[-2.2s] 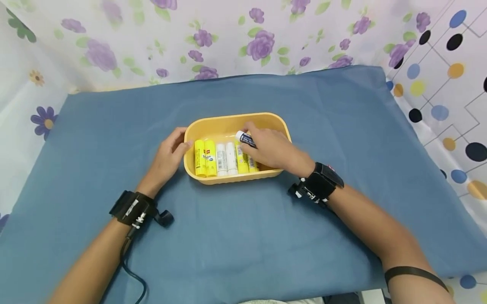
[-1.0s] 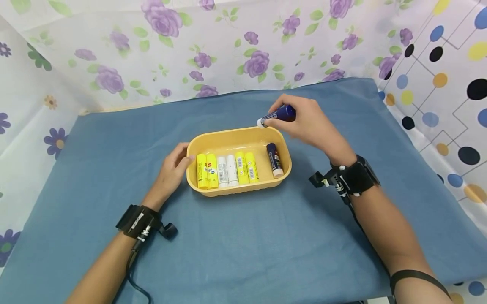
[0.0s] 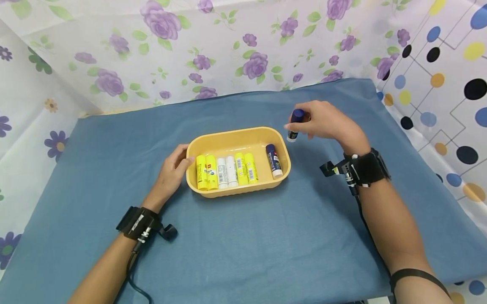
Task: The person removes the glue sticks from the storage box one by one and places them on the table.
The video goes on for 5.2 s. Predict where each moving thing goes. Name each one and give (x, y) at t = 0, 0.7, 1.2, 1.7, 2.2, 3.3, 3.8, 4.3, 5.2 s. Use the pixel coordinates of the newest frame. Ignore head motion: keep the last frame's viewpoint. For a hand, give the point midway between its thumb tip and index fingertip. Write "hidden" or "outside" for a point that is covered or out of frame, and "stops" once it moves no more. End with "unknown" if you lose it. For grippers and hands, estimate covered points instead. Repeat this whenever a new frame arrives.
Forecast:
dark blue glue stick: (295, 125) (296, 135) (302, 132) stops
dark blue glue stick: (273, 160) (273, 160) (273, 160) (273, 160) (273, 160) hidden (261, 175) (259, 174) (262, 171)
right hand: (285, 128) (287, 139) (291, 136) (292, 136) (296, 125) (253, 156) (245, 158) (246, 161) (252, 163)

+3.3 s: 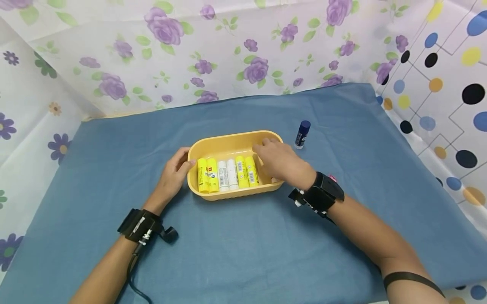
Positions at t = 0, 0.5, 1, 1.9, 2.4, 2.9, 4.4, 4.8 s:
dark blue glue stick: hidden (262, 177) (260, 176) (263, 173) (298, 136) (316, 137) (314, 158) (314, 158)
right hand: (254, 158) (246, 161) (247, 163) (253, 165) (292, 124) (308, 129) (307, 151) (305, 153)

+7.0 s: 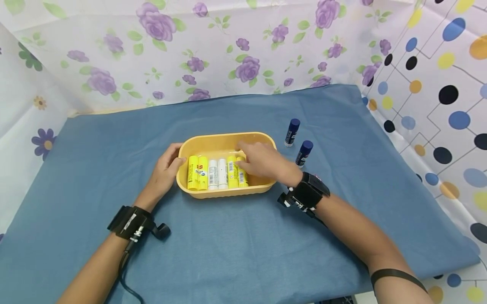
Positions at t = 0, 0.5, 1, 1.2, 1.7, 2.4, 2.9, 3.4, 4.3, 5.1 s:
yellow glue stick: (242, 172) (242, 172) (244, 172) (246, 171) (251, 159) (256, 149) (264, 139) (273, 129) (307, 106) (321, 110)
right hand: (233, 157) (233, 160) (235, 165) (236, 163) (239, 148) (247, 139) (255, 129) (266, 120) (300, 94) (314, 102)

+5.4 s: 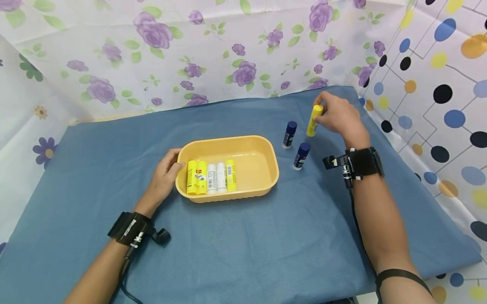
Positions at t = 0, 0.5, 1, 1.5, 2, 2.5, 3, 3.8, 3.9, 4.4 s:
right hand: (310, 114) (309, 122) (307, 127) (307, 118) (303, 103) (254, 123) (225, 148) (224, 160) (224, 161) (223, 166)

